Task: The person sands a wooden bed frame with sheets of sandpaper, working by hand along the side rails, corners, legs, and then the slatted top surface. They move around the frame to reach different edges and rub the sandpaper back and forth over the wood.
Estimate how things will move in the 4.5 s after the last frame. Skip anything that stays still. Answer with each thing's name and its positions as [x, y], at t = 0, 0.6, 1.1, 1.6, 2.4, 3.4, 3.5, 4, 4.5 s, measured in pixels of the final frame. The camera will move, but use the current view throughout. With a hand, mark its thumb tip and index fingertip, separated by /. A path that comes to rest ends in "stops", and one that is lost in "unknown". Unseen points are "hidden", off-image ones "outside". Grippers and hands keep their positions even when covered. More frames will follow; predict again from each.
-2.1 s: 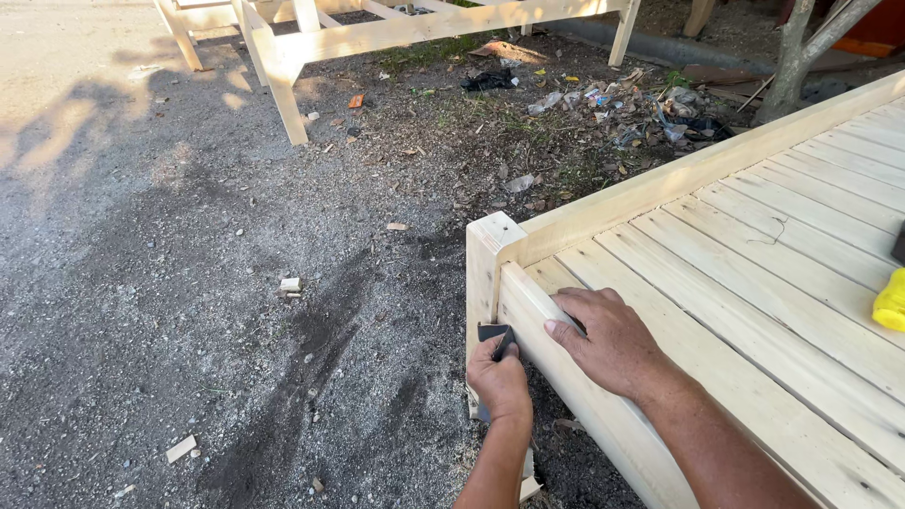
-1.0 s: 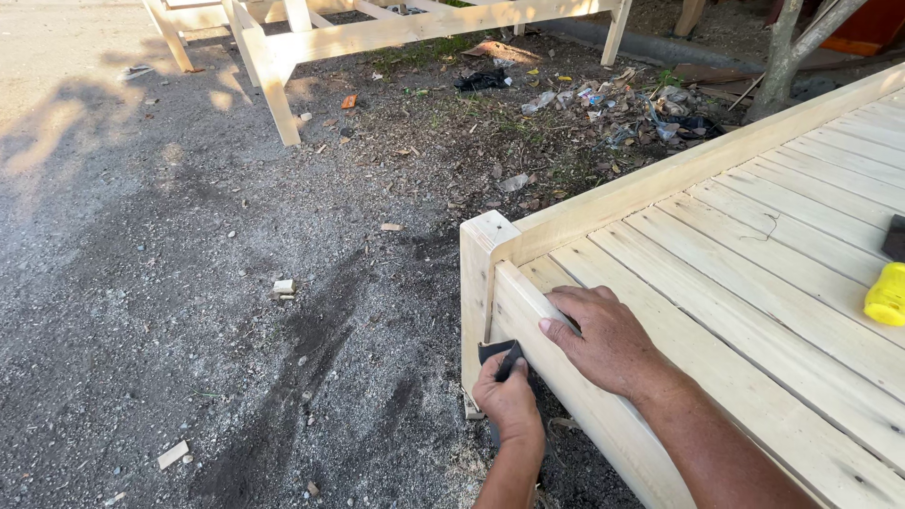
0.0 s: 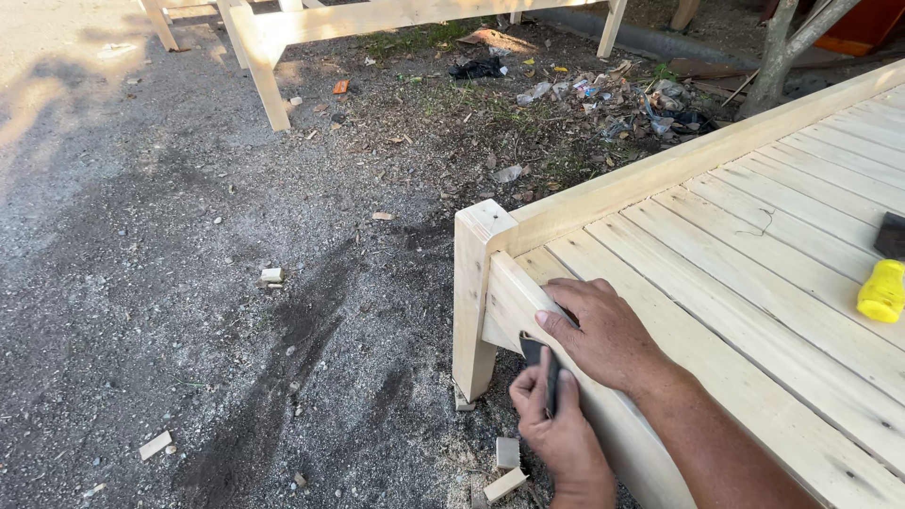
dark folded sandpaper: [542, 365] [519, 354] [497, 351] [507, 364] [543, 358] [517, 296] [569, 348] [557, 335] [592, 266]
left hand: [565, 367]/[540, 343] [533, 355]/[524, 341] [487, 334]/[500, 321] [478, 343]/[493, 327] [573, 361]/[544, 317] [583, 308]/[570, 302] [610, 390]/[629, 366] [617, 365]/[630, 331] [639, 295]/[640, 254]
right hand: [541, 316]/[546, 291] [540, 317]/[545, 297] [544, 318]/[546, 297] [538, 320]/[541, 302] [593, 261]/[567, 270] [856, 296]/[795, 297] outside/[854, 321] [842, 362]/[807, 358] [805, 370]/[783, 368]

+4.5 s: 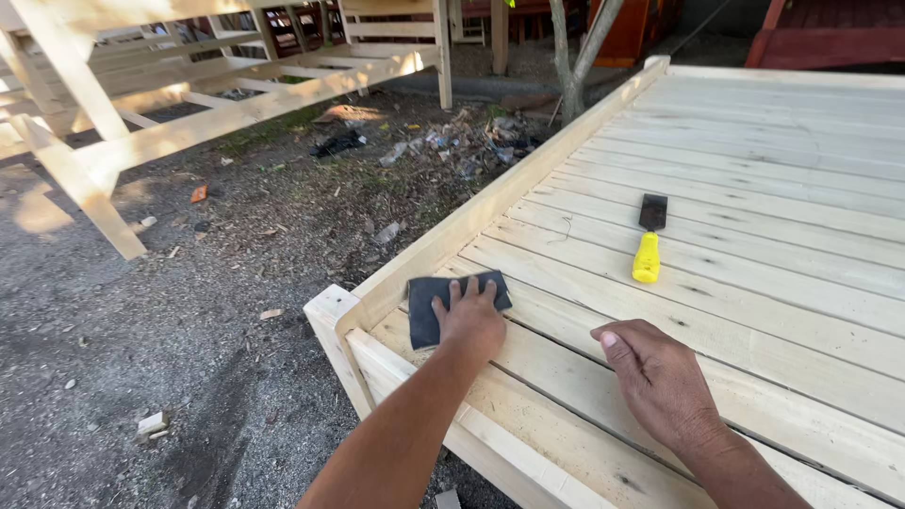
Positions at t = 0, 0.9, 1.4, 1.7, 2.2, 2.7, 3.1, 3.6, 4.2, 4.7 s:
dark folded sandpaper: [452, 304] [474, 289] [521, 264] [580, 276] [529, 277] [534, 292] [539, 308] [551, 300] [540, 292] [517, 290]
yellow-handled scraper: [651, 236] [651, 236] [651, 236] [651, 236] [651, 236] [651, 236] [651, 236] [673, 288] [658, 236] [695, 254]
left hand: [496, 316]/[488, 280] [509, 301]/[500, 272] [551, 279]/[541, 250] [605, 301]/[611, 262] [564, 289]/[549, 258] [573, 306]/[551, 273] [576, 320]/[554, 291] [588, 307]/[567, 282] [579, 305]/[558, 271] [551, 309]/[539, 272]
right hand: [605, 339]/[599, 341] [668, 320]/[693, 292] [688, 332]/[713, 307] [685, 352]/[706, 329] [653, 287]/[649, 254] [582, 218]/[577, 218] [584, 230]/[613, 227] [651, 277]/[658, 286] [629, 275]/[633, 247] [689, 303]/[671, 279]

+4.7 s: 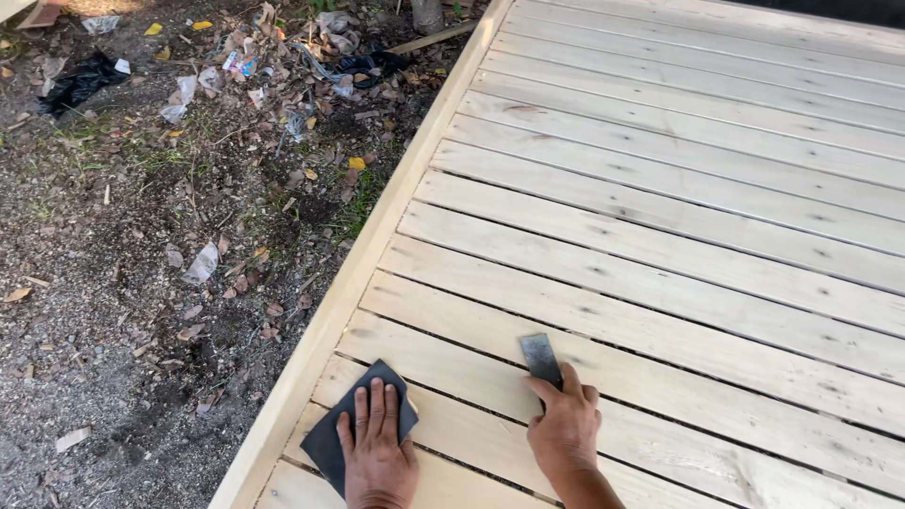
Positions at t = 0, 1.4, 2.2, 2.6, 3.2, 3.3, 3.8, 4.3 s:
dark folded sandpaper: [361, 424] [634, 318] [535, 272] [618, 293] [640, 323] [593, 313] [562, 314] [613, 247]
left hand: [404, 437]/[386, 383] [642, 340]/[662, 303] [559, 303]/[570, 262] [631, 314]/[650, 271] [641, 339]/[666, 303] [605, 339]/[631, 305] [575, 342]/[594, 304] [611, 271]/[635, 257]
right hand: [544, 423]/[527, 383] [642, 385]/[691, 381] [636, 401]/[682, 396] [643, 393]/[690, 387] [640, 396]/[689, 390] [637, 390]/[689, 383] [656, 313]/[690, 300] [647, 320]/[689, 304]

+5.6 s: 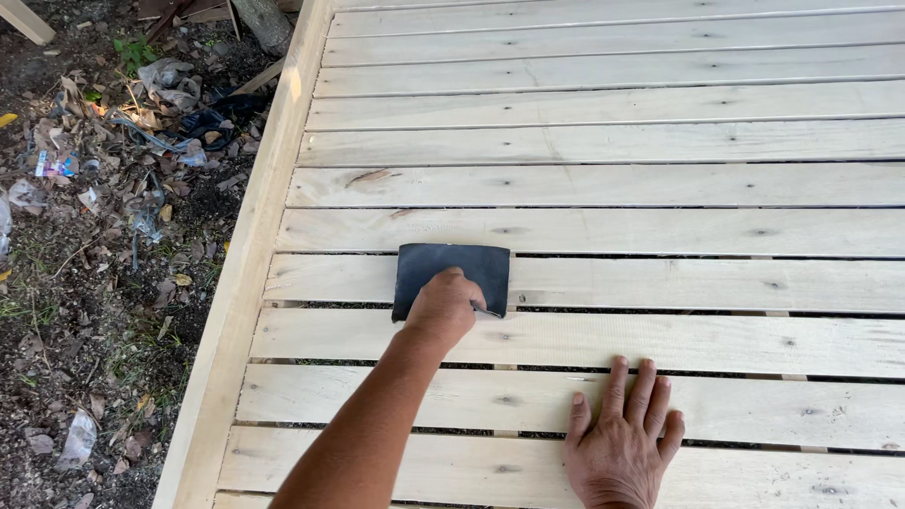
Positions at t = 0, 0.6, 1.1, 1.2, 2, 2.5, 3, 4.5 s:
dark folded sandpaper: [451, 281] [478, 283] [457, 285] [443, 284] [654, 286] [311, 327] [486, 359] [272, 475]
left hand: [469, 303]/[485, 306] [495, 311]/[507, 313] [475, 305]/[493, 308] [460, 309]/[478, 312] [681, 313]/[673, 317] [340, 339]/[339, 311] [505, 397]/[515, 348] [326, 456]/[300, 417]
right hand: [581, 393]/[627, 359] [579, 394]/[624, 359] [578, 394]/[624, 357] [578, 394]/[623, 357] [557, 400]/[611, 356] [582, 394]/[626, 360] [579, 389]/[621, 354] [609, 486]/[651, 450]

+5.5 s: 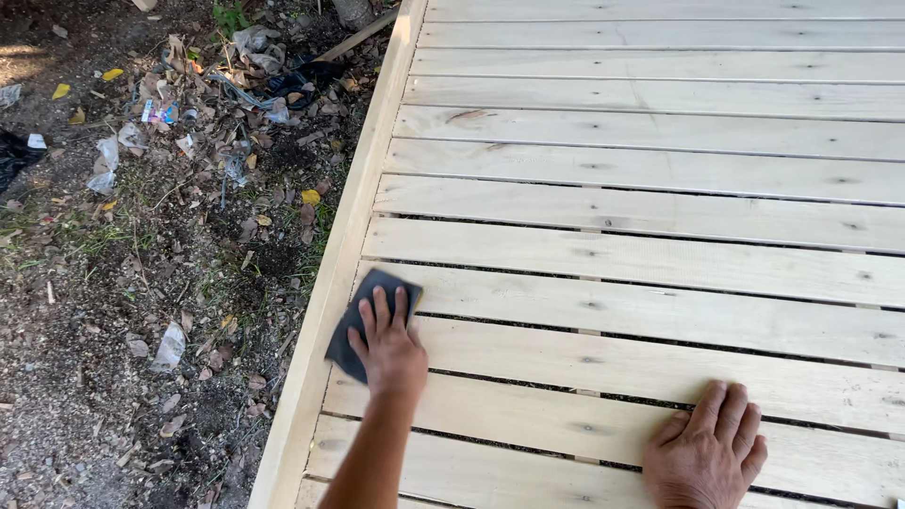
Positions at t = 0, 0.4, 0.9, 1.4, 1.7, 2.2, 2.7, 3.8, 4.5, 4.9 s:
dark folded sandpaper: [373, 324] [369, 324] [376, 317] [369, 307] [393, 367] [610, 351] [606, 379] [622, 468] [571, 434] [419, 449]
yellow-handled scraper: outside outside outside outside outside outside outside outside outside [563, 375]
left hand: [411, 326]/[397, 294] [409, 313]/[386, 286] [416, 322]/[396, 292] [389, 332]/[365, 292] [407, 392]/[403, 352] [610, 395]/[626, 342] [611, 408]/[614, 366] [641, 506]/[648, 447] [588, 476]/[592, 428] [459, 476]/[447, 429]
right hand: [680, 410]/[726, 382] [683, 412]/[726, 383] [682, 413]/[725, 384] [684, 415]/[725, 383] [682, 415]/[722, 384] [681, 418]/[723, 387] [676, 415]/[713, 382] outside [737, 495]/outside [570, 328]/[599, 337]

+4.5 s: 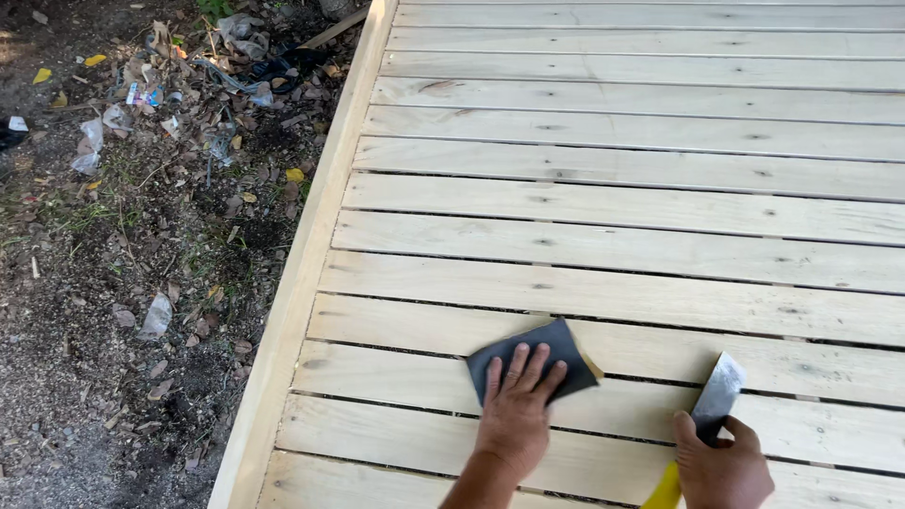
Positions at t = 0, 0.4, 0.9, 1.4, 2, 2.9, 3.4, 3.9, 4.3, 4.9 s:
dark folded sandpaper: [533, 366] [398, 386] [488, 351] [446, 331] [514, 310] [836, 294] [756, 285] [760, 291] [541, 324] [500, 351]
yellow-handled scraper: [693, 441] [522, 303] [441, 228] stops
left hand: [547, 400]/[552, 360] [434, 408]/[423, 367] [507, 384]/[507, 337] [485, 329]/[461, 299] [553, 300]/[528, 272] [843, 328]/[870, 289] [786, 312]/[777, 274] [783, 307]/[789, 265] [577, 313]/[555, 283] [537, 338]/[514, 308]
right hand: [677, 417]/[729, 427] [532, 273]/[559, 284] [583, 329]/[588, 290] [869, 383]/outside [860, 359]/outside [857, 385]/outside [850, 391]/outside [863, 385]/outside [876, 384]/outside [899, 382]/outside

